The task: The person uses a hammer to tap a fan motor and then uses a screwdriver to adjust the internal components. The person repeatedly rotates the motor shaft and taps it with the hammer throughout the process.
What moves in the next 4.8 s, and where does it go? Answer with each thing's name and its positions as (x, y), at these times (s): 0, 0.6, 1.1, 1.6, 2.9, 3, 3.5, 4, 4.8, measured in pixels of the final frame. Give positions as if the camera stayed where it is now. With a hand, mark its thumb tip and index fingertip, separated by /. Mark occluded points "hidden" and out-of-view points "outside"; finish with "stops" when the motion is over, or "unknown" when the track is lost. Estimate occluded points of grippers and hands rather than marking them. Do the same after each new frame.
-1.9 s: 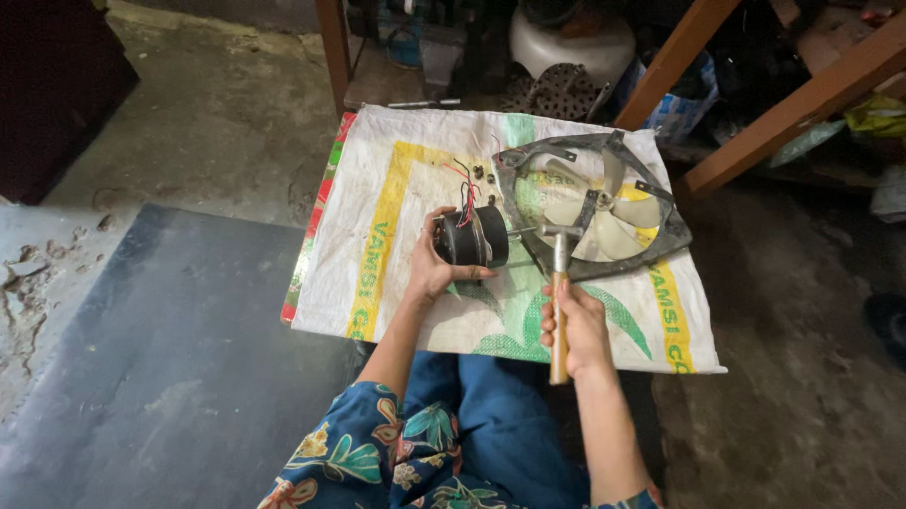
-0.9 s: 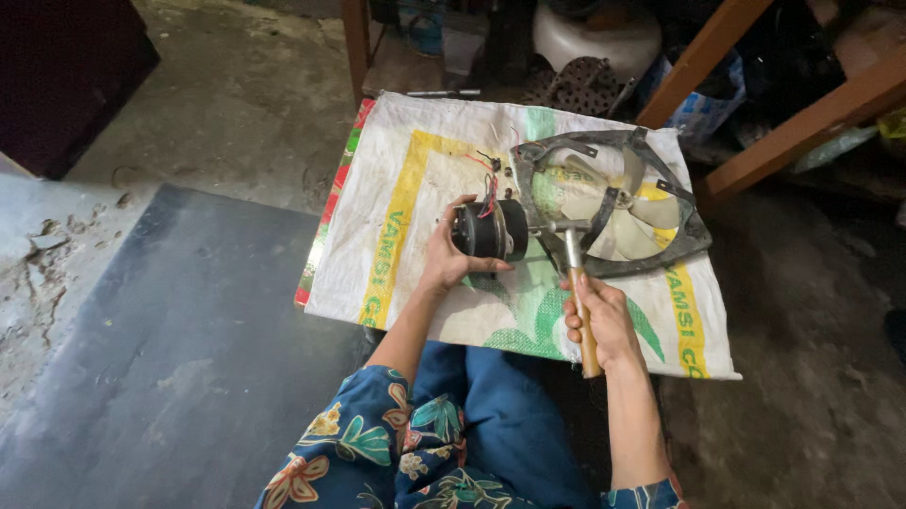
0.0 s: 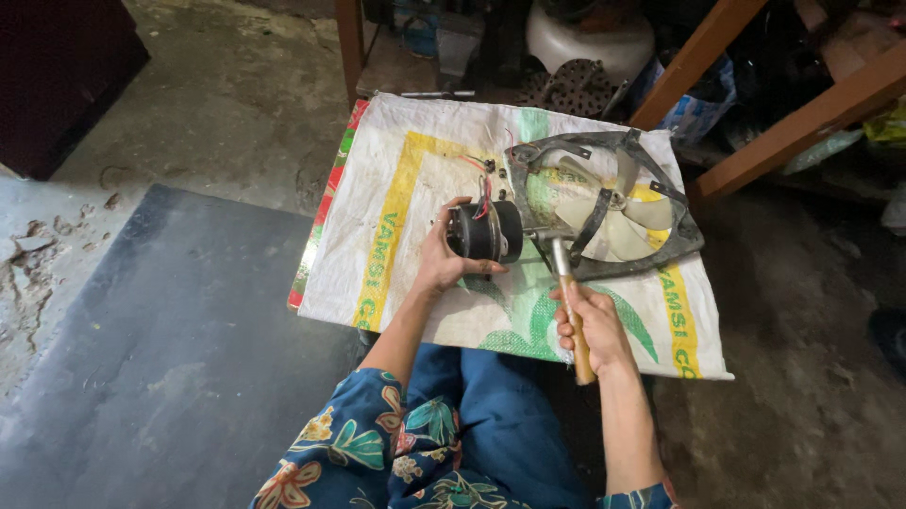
black fan motor with red wires: (486, 232) (486, 234) (487, 233) (488, 233) (502, 236) stops
left hand: (500, 274)/(468, 201) (501, 275)/(471, 201) (502, 275)/(470, 202) (503, 273)/(472, 201) (522, 267)/(469, 203) stops
right hand: (571, 285)/(555, 298) (585, 281)/(569, 289) (572, 284)/(557, 301) (571, 285)/(558, 297) (547, 248)/(540, 224) (547, 249)/(542, 222) (547, 241)/(542, 228) (546, 238)/(540, 224) (545, 228)/(540, 235)

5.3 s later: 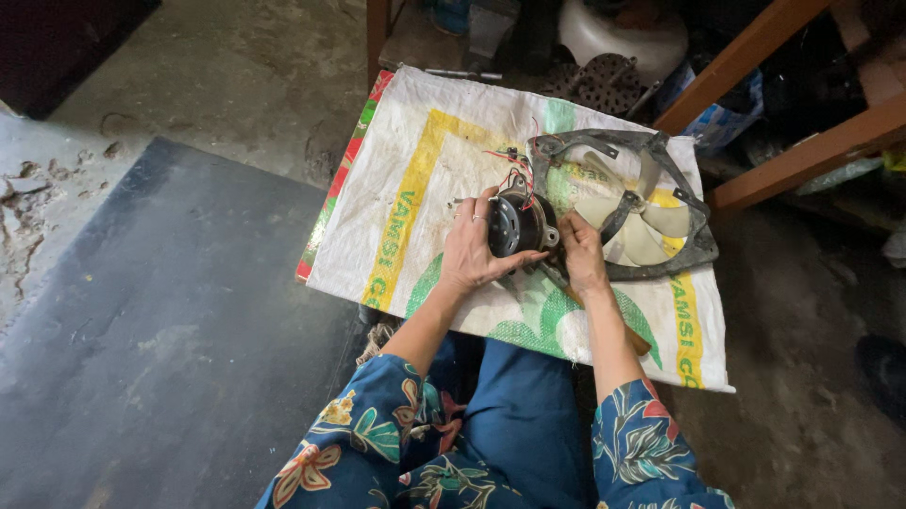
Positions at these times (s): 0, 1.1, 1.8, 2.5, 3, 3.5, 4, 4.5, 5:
right hand: (560, 218)/(553, 231) (560, 221)/(550, 233) (560, 220)/(550, 217) (561, 211)/(549, 212) (551, 196)/(545, 207) (554, 190)/(549, 205) (550, 190)/(547, 192) (541, 180)/(540, 183) (539, 176)/(535, 176)

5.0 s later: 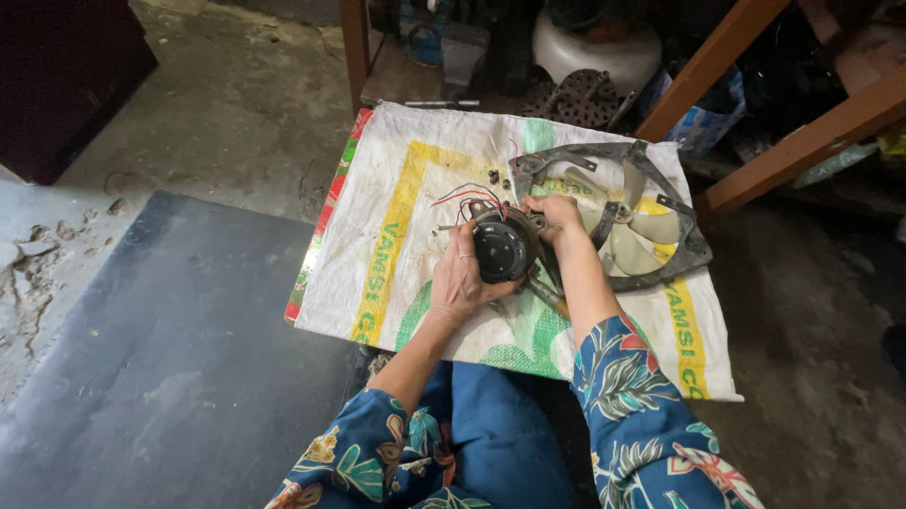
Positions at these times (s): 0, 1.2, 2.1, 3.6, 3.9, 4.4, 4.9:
long thin metal bolt: hidden (530, 191) (533, 252) stops
right hand: (528, 197)/(525, 197) (543, 166)/(539, 163) (548, 270)/(552, 268) (520, 261)/(527, 255) (523, 259)/(529, 252) (526, 254)/(532, 246) (523, 277)/(525, 266)

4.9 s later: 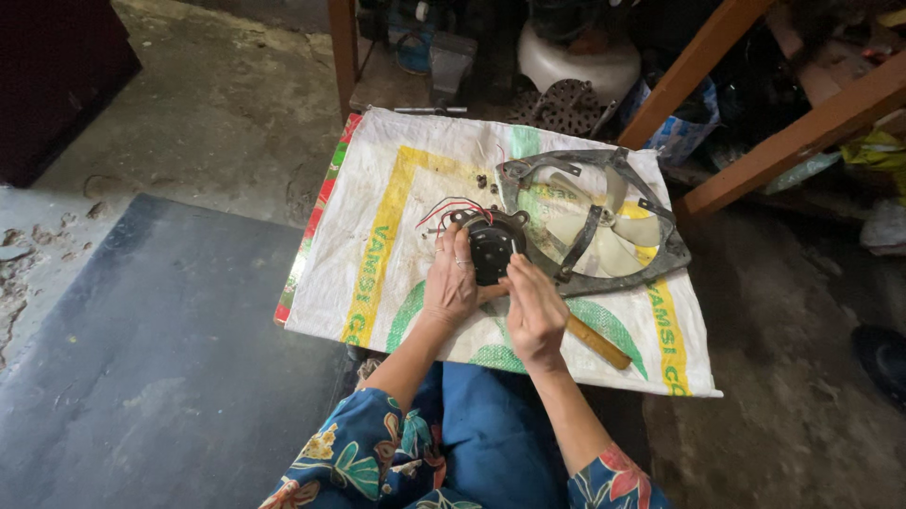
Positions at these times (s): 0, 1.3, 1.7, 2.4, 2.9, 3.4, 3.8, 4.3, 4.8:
right hand: (510, 276)/(512, 265) (502, 263)/(508, 256) (511, 256)/(517, 247) (513, 252)/(519, 246) (516, 249)/(520, 242) (508, 281)/(511, 271) (504, 285)/(510, 276) (506, 281)/(511, 270) (507, 270)/(514, 261)

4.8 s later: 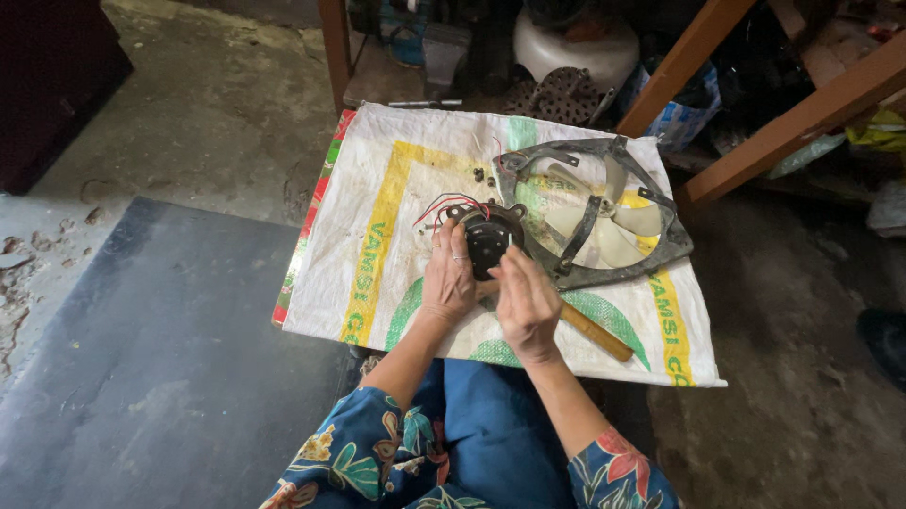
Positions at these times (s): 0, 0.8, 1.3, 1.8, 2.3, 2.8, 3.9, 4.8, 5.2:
right hand: (502, 264)/(508, 255) (515, 241)/(518, 237) (503, 259)/(509, 247) (503, 252)/(508, 241) (501, 245)/(508, 236) (506, 242)/(512, 229) (508, 238)/(511, 228) stops

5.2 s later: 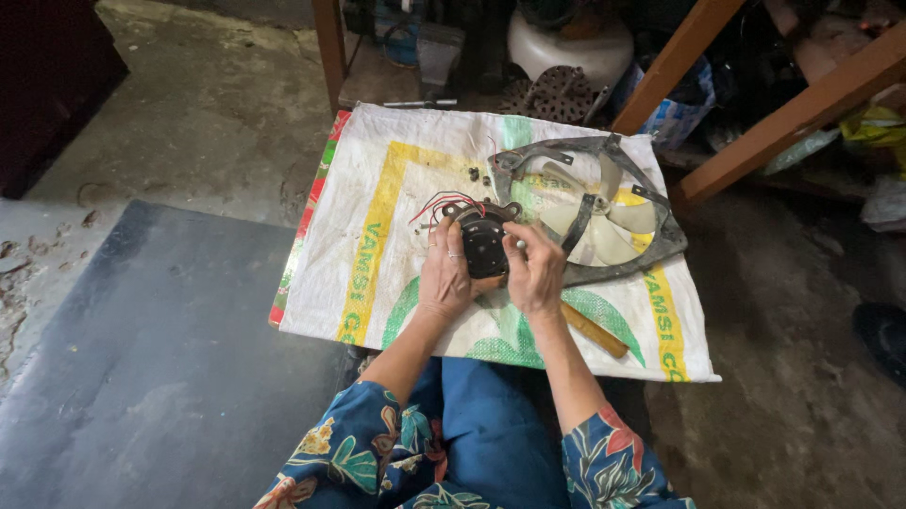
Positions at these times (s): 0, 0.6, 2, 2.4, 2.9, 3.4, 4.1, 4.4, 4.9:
black fan motor with red wires: (483, 242) (483, 240) (483, 241) (484, 235) (475, 232) (472, 240) (462, 244) (462, 246) (452, 241)
long thin metal bolt: (518, 243) (505, 237) (551, 249) (547, 249) (545, 249) (554, 250) (526, 251) (523, 254) (527, 248)
left hand: (499, 282)/(457, 220) (496, 279)/(455, 218) (503, 274)/(455, 215) (522, 259)/(448, 214) (507, 255)/(444, 210) (461, 254)/(454, 199) (436, 249)/(439, 225) (436, 248)/(440, 225) (416, 229)/(442, 225)
right hand: (506, 231)/(506, 223) (497, 258)/(505, 240) (586, 241)/(575, 246) (561, 248)/(557, 246) (553, 250)/(554, 247) (561, 252)/(561, 248) (540, 261)/(537, 252) stops

